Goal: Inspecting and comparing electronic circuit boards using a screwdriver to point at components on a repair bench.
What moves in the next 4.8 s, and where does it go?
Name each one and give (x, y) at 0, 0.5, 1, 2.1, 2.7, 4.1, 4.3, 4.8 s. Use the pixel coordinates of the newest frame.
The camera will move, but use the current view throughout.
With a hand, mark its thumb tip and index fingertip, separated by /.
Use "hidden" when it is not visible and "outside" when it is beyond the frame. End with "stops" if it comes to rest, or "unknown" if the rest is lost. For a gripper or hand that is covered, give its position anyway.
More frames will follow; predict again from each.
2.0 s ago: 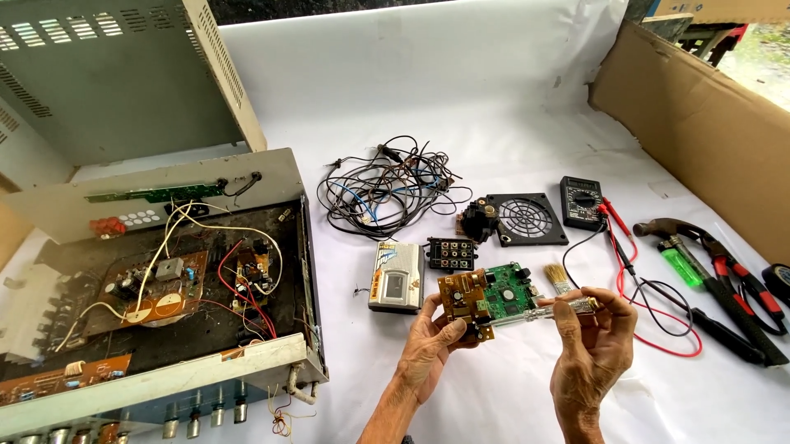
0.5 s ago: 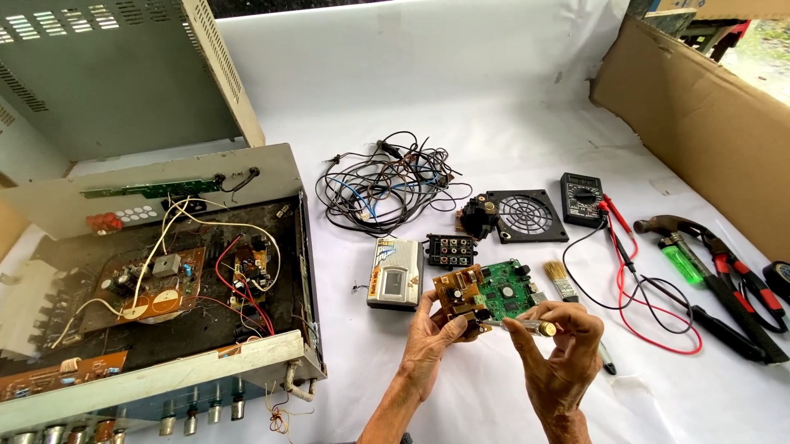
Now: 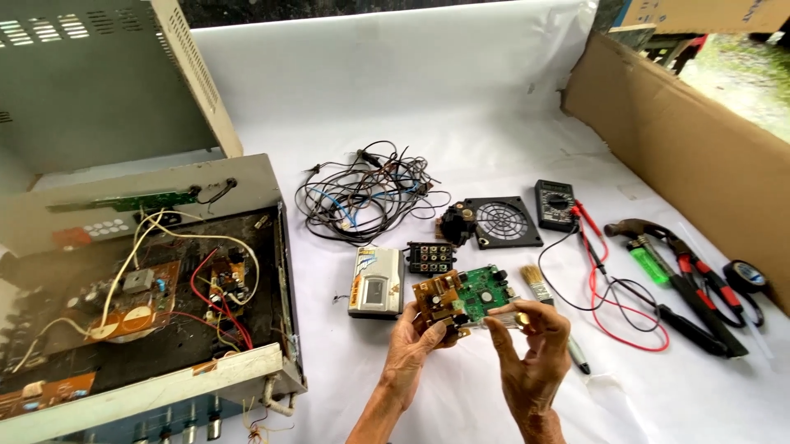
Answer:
clear-handled tester screwdriver: (497, 321) (511, 311) (506, 312) (513, 316) (512, 316) (532, 317) stops
right hand: (491, 320)/(521, 305) (512, 313)/(535, 295) (503, 308)/(529, 292) (523, 313)/(549, 297) (521, 317)/(547, 299) (555, 309)/(585, 298) stops

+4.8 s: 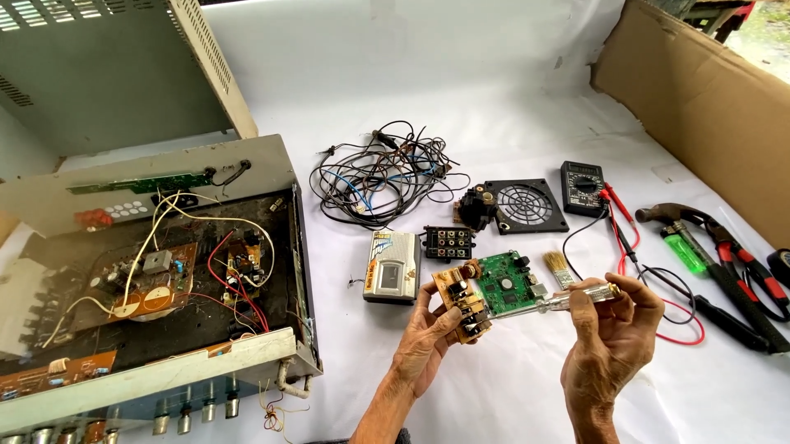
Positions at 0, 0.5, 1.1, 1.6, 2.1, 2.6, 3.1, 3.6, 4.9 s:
clear-handled tester screwdriver: (555, 303) (554, 301) (553, 301) (551, 299) (549, 299) (548, 298) (544, 298) (535, 295) (531, 297)
right hand: (580, 293)/(616, 281) (578, 292)/(615, 281) (578, 291)/(615, 283) (579, 288)/(611, 283) (578, 288)/(609, 283) (572, 284)/(604, 277) (563, 282)/(593, 273) (541, 287)/(579, 271) (537, 286)/(576, 278)

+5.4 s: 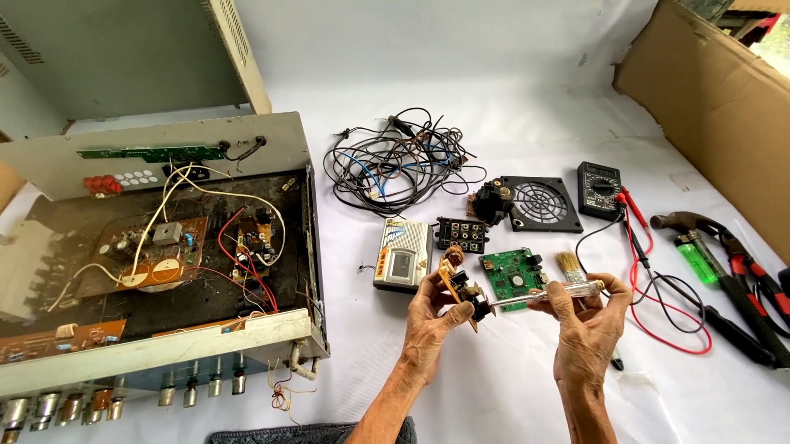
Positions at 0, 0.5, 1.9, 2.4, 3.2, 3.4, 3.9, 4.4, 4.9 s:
brown circuit board: (464, 290) (472, 293) (481, 298) (480, 300) (494, 311) (487, 307) (484, 306) (486, 307) (477, 298)
clear-handled tester screwdriver: (546, 295) (556, 296) (561, 295) (554, 294) (567, 293) (566, 294) (560, 292) (566, 292) (552, 285)
left hand: (472, 306)/(454, 270) (480, 308)/(466, 274) (485, 315)/(475, 275) (486, 315)/(478, 280) (493, 328)/(495, 291) (487, 319)/(488, 282) (478, 312)/(495, 289) (480, 313)/(495, 286) (473, 307)/(479, 277)
right hand: (554, 283)/(592, 279) (563, 286)/(606, 277) (574, 288)/(621, 284) (561, 288)/(601, 278) (576, 286)/(620, 267) (579, 286)/(623, 270) (581, 282)/(611, 276) (588, 283)/(618, 280) (575, 276)/(607, 270)

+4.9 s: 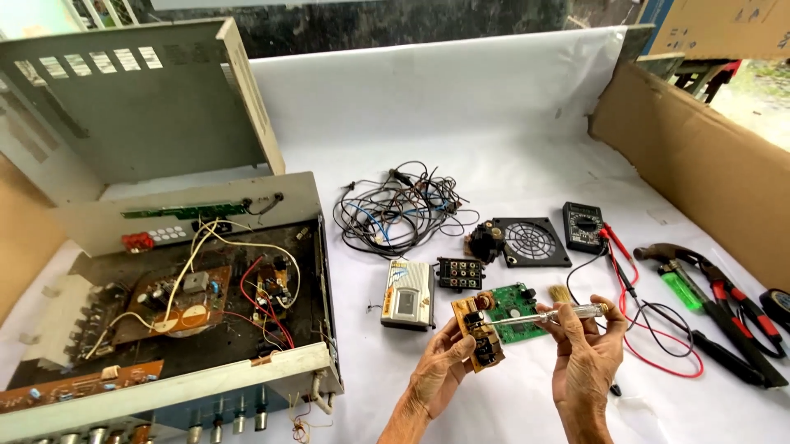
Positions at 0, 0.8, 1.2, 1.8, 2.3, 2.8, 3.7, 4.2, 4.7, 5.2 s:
clear-handled tester screwdriver: (546, 316) (532, 306) (531, 301) (534, 317) (540, 317) (545, 313) (531, 321) (531, 319) stops
right hand: (565, 306)/(595, 300) (550, 298)/(578, 293) (549, 292)/(576, 284) (551, 294)/(565, 279) (561, 298)/(590, 281) (561, 297)/(593, 282) (535, 317)/(574, 299) (539, 313)/(575, 295) (532, 312)/(557, 285) (530, 309)/(559, 292)

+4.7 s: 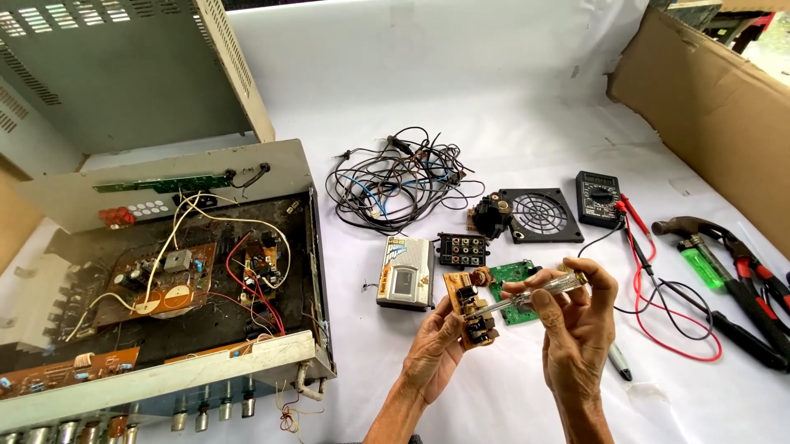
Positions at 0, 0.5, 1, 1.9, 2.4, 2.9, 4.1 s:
clear-handled tester screwdriver: (527, 296) (531, 296) (528, 294) (547, 302) (558, 300) (549, 324) hidden
left hand: (458, 316)/(475, 288) (459, 315)/(476, 287) (457, 313)/(475, 289) (455, 315)/(493, 299) (450, 304)/(475, 281) (451, 302)/(468, 292) (433, 305)/(437, 285)
right hand: (539, 293)/(567, 264) (536, 289)/(567, 271) (542, 294)/(557, 255) (574, 289)/(590, 264) (596, 285)/(608, 263) (550, 280)/(550, 260) (480, 275)/(489, 271)

